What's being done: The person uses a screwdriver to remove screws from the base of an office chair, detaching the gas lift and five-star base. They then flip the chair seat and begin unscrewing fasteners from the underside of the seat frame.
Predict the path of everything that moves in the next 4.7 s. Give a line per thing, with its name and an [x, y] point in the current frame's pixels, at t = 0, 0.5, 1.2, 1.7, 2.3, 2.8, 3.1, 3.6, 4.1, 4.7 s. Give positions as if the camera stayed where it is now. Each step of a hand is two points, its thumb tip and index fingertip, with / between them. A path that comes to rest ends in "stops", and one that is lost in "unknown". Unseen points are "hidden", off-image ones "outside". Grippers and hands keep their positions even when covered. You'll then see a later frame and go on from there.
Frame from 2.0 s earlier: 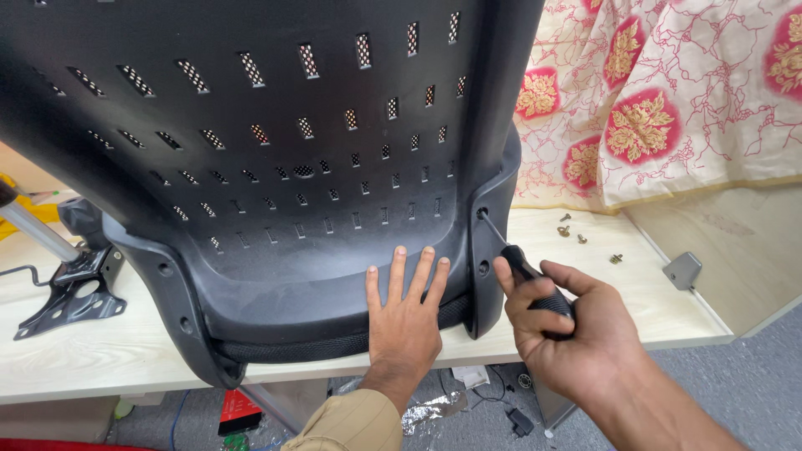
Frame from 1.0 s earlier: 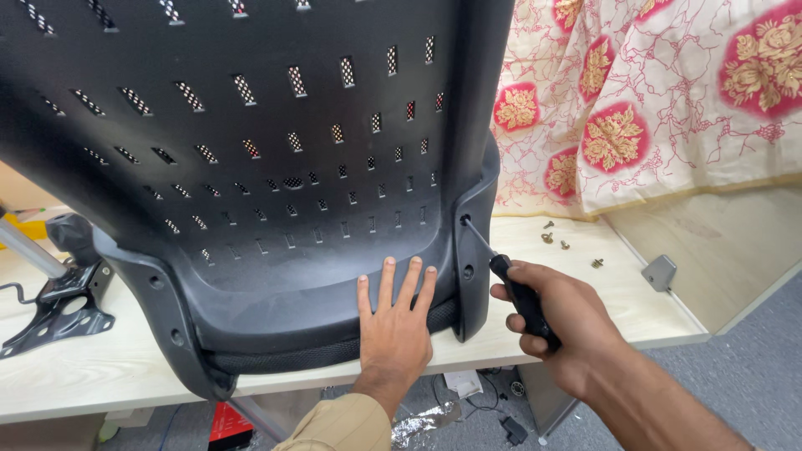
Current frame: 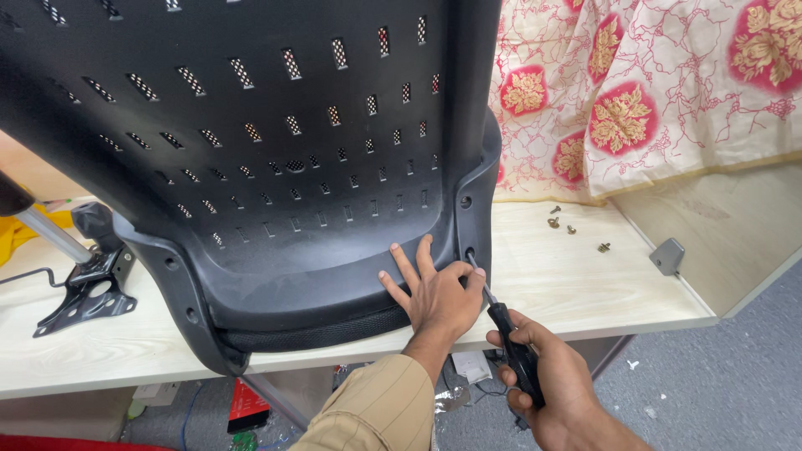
black-handled screwdriver: [505, 326] [501, 318] [503, 316] [498, 325] [502, 321] [512, 318] [510, 318] [505, 324] [507, 309] [502, 271]
left hand: [483, 274]/[478, 281] [487, 275]/[480, 292] [475, 239]/[458, 214] [483, 213]/[446, 205] [479, 217]/[453, 224] [471, 221]/[449, 225] [472, 220]/[451, 220] [479, 232]/[473, 171] [462, 242]/[452, 199] [475, 223]/[459, 186]
right hand: [516, 331]/[507, 318] [501, 330]/[508, 314] [524, 316]/[496, 328] [512, 323]/[494, 340] [506, 320]/[500, 319] [529, 314]/[513, 309] [523, 311]/[499, 318] [518, 321]/[507, 336] [518, 312]/[497, 327] [511, 270]/[494, 281]

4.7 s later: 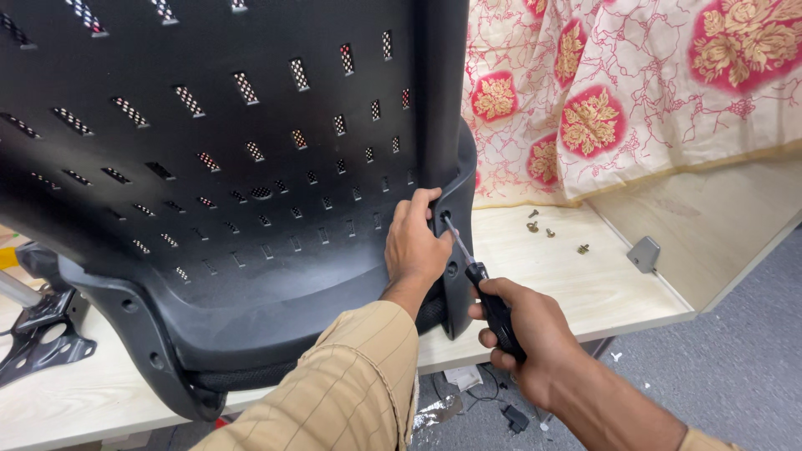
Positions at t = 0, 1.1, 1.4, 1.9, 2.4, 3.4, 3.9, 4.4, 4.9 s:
black-handled screwdriver: [482, 284] [479, 268] [486, 275] [485, 264] [481, 267] [482, 273] [489, 265] stops
left hand: [454, 234]/[436, 198] [477, 232]/[434, 224] [477, 233]/[434, 224] [476, 230]/[435, 225] [475, 232]/[435, 226] [473, 233]/[435, 230] [469, 235]/[434, 228] [464, 242]/[432, 231] [467, 246]/[434, 234]
right hand: [492, 283]/[475, 295] [480, 271]/[483, 265] [498, 268]/[483, 266] [493, 252]/[483, 265] [485, 277]/[487, 247] [496, 273]/[487, 270] [500, 261]/[491, 250] [502, 254]/[481, 264] [491, 279]/[498, 255]

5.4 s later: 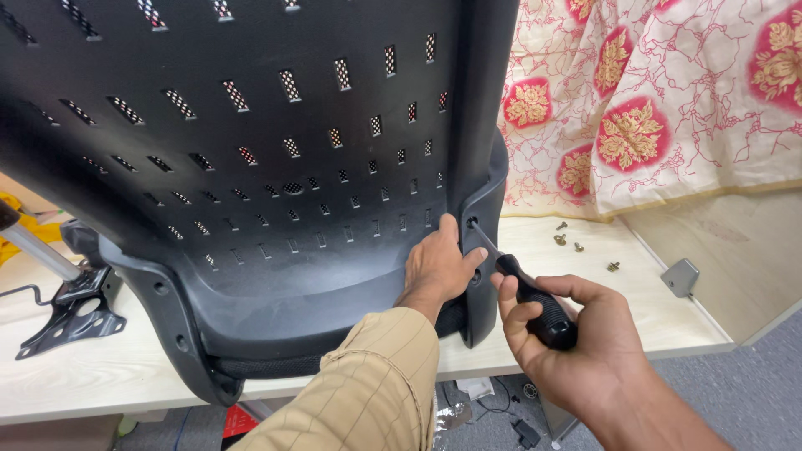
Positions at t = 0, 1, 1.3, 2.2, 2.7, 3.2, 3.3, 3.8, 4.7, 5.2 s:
left hand: [483, 253]/[453, 239] [485, 258]/[457, 238] [498, 253]/[454, 237] [493, 248]/[460, 237] [490, 251]/[456, 240] [493, 248]/[460, 242] [493, 250]/[460, 243] [490, 255]/[458, 240] [473, 259]/[457, 201] [509, 230]/[454, 203]
right hand: [545, 281]/[513, 280] [530, 280]/[517, 261] [539, 276]/[505, 277] [524, 285]/[525, 267] [550, 268]/[505, 271] [524, 273]/[509, 287] [526, 277]/[515, 281] [524, 285]/[517, 267] [522, 274]/[497, 276] [515, 271]/[500, 281]

